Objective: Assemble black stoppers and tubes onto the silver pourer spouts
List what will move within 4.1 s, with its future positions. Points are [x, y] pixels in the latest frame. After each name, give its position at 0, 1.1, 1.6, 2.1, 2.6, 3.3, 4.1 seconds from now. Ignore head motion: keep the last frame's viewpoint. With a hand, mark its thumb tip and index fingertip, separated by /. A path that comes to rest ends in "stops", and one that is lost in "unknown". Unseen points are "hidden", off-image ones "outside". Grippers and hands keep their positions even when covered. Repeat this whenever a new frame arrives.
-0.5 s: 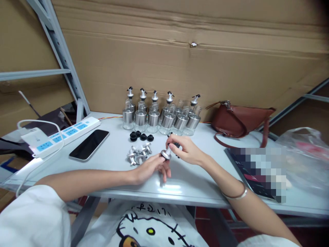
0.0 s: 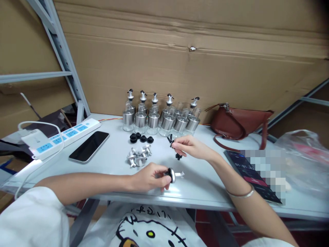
silver pourer spout: [175, 176] [173, 168] [169, 165] [173, 170] [171, 174] [174, 187] [184, 175]
black stopper: [169, 175] [167, 168] [166, 165] [171, 170] [168, 174] [167, 186] [147, 133]
left hand: [173, 180]/[165, 186] [173, 173]/[167, 180] [170, 157]/[163, 170] [172, 163]/[165, 174] [169, 172]/[160, 175] [159, 185]/[150, 185] [145, 134]/[146, 134]
right hand: [172, 147]/[178, 153] [177, 148]/[183, 152] [174, 166]/[174, 170] [182, 171]/[176, 167] [178, 174]/[176, 180] [176, 176]/[188, 192] [187, 174]/[184, 175]

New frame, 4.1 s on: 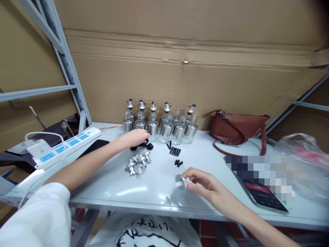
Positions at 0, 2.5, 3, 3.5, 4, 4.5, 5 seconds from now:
silver pourer spout: [182, 182] hidden [163, 168] [162, 169] [164, 170] [163, 166] [163, 166]
small black tube insert: hidden hidden hidden hidden [176, 159] [171, 156] [167, 158]
left hand: [145, 141]/[145, 141] [169, 233]/[169, 209] [163, 181]/[162, 168] [171, 181]/[163, 172] [170, 181]/[165, 173] [168, 174]/[164, 171] [166, 173]/[165, 170]
right hand: [185, 181]/[182, 182] [168, 191]/[166, 191] [166, 165]/[159, 163] [173, 147]/[171, 151] [175, 159]/[176, 161] [169, 155]/[171, 158] [167, 161]/[172, 157]

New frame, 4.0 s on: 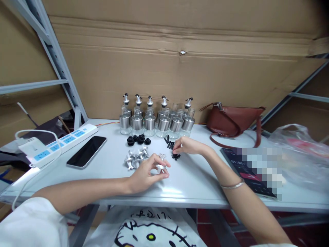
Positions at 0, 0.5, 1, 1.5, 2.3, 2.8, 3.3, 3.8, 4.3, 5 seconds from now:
silver pourer spout: [161, 164] [160, 160] [160, 160] [162, 164] [166, 158] [166, 147] [167, 138] [166, 138] [163, 143] [162, 145]
black stopper: [142, 137] [142, 137] [142, 137] [142, 137] [143, 136] [143, 135] [154, 138] [159, 139] [158, 142] [157, 145]
small black tube insert: [173, 153] [168, 151] [164, 152] hidden hidden hidden hidden hidden hidden hidden
left hand: [167, 175]/[162, 167] [165, 168]/[162, 165] [164, 167]/[162, 164] [164, 173]/[160, 168] [147, 136]/[147, 131] [142, 135]/[143, 135] [148, 139]/[149, 138] [153, 143]/[156, 137] [155, 145]/[157, 140] [155, 147]/[154, 146]
right hand: [173, 153]/[174, 155] [166, 149]/[169, 152] [164, 155]/[169, 151] [169, 161]/[159, 158] [176, 152]/[168, 152] [172, 144]/[168, 143] [172, 138]/[171, 135] [171, 142]/[171, 138] [165, 145]/[166, 143] [162, 148]/[167, 146]

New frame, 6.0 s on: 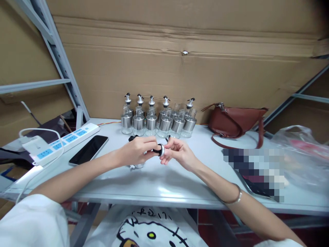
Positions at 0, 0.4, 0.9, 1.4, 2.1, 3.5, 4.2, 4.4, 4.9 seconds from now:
silver pourer spout: [162, 150] [162, 150] [163, 147] [163, 147] [162, 152] [162, 164] [164, 160] [165, 156] [160, 147]
black stopper: [158, 150] [158, 150] [158, 145] [163, 141] [163, 145] [162, 156] [163, 152] [164, 148] [160, 147]
small black tube insert: hidden hidden hidden [162, 155] [160, 161] [162, 176] [163, 171] [165, 166] [161, 151]
left hand: [157, 152]/[158, 154] [158, 151]/[157, 154] [159, 148]/[159, 142] [159, 150]/[164, 138] [160, 152]/[161, 143] [160, 169]/[155, 160] [162, 164]/[154, 157] [163, 158]/[161, 148] [160, 145]/[152, 149]
right hand: [164, 153]/[167, 151] [164, 152]/[167, 151] [163, 149]/[165, 148] [163, 149]/[167, 153] [163, 154]/[165, 145] [166, 166]/[164, 163] [168, 161]/[162, 157] [168, 157]/[162, 147] [161, 158]/[162, 145]

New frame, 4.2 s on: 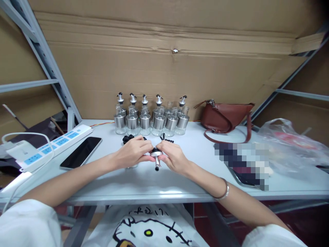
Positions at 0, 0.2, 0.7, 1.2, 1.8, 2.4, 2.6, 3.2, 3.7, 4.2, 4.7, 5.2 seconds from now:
silver pourer spout: [157, 158] [158, 154] [153, 145] [154, 143] [152, 141] [153, 141] [151, 141] [149, 150] stops
black stopper: [156, 150] [157, 146] [153, 145] [149, 144] [149, 146] [150, 147] [145, 147] hidden hidden hidden hidden hidden
small black tube insert: [157, 169] [158, 164] [154, 149] [153, 140] [152, 131] hidden hidden hidden hidden hidden hidden hidden
black flip lever: [161, 138] [161, 138] [161, 138] [161, 138] [161, 138] [161, 139] [158, 138] [154, 149] [153, 152] [152, 152] [151, 148] [151, 148]
left hand: [155, 162]/[148, 156] [156, 156]/[154, 146] [153, 143]/[145, 147] [154, 147]/[147, 145] [153, 151]/[150, 141] [153, 152]/[155, 148] [149, 147]/[152, 146] [155, 156]/[151, 148] [153, 157]/[148, 151] [154, 158]/[148, 152] [153, 153]/[147, 148] [153, 154]/[148, 151]
right hand: [161, 159]/[155, 155] [161, 155]/[155, 145] [154, 156]/[155, 143] [156, 147]/[154, 142] [173, 134]/[170, 135] [165, 139]/[163, 140] [164, 139]/[164, 140] [159, 150]/[159, 151] [157, 152]/[158, 149] [157, 156]/[154, 150] [154, 152]/[154, 148] [155, 152]/[153, 149]

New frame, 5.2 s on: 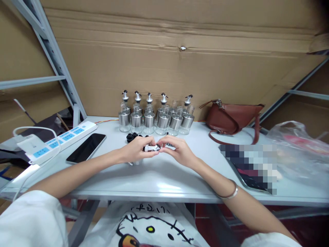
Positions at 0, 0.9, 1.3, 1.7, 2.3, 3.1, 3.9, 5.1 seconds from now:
silver pourer spout: [151, 148] [151, 156] [152, 146] [152, 147] [151, 148] [150, 147] [157, 141] [156, 148]
black flip lever: [158, 146] [159, 157] [158, 146] [159, 148] [159, 148] [158, 147] [164, 137] [162, 146]
left hand: [157, 152]/[152, 149] [158, 163]/[149, 158] [158, 152]/[153, 147] [159, 159]/[154, 145] [160, 157]/[156, 139] [160, 156]/[153, 141] [158, 151]/[162, 133] [155, 156]/[163, 141]
right hand: [160, 151]/[157, 147] [160, 162]/[156, 159] [162, 146]/[162, 150] [165, 145]/[163, 149] [163, 145]/[163, 151] [162, 144]/[162, 151] [169, 135]/[169, 137] [164, 148]/[161, 145]

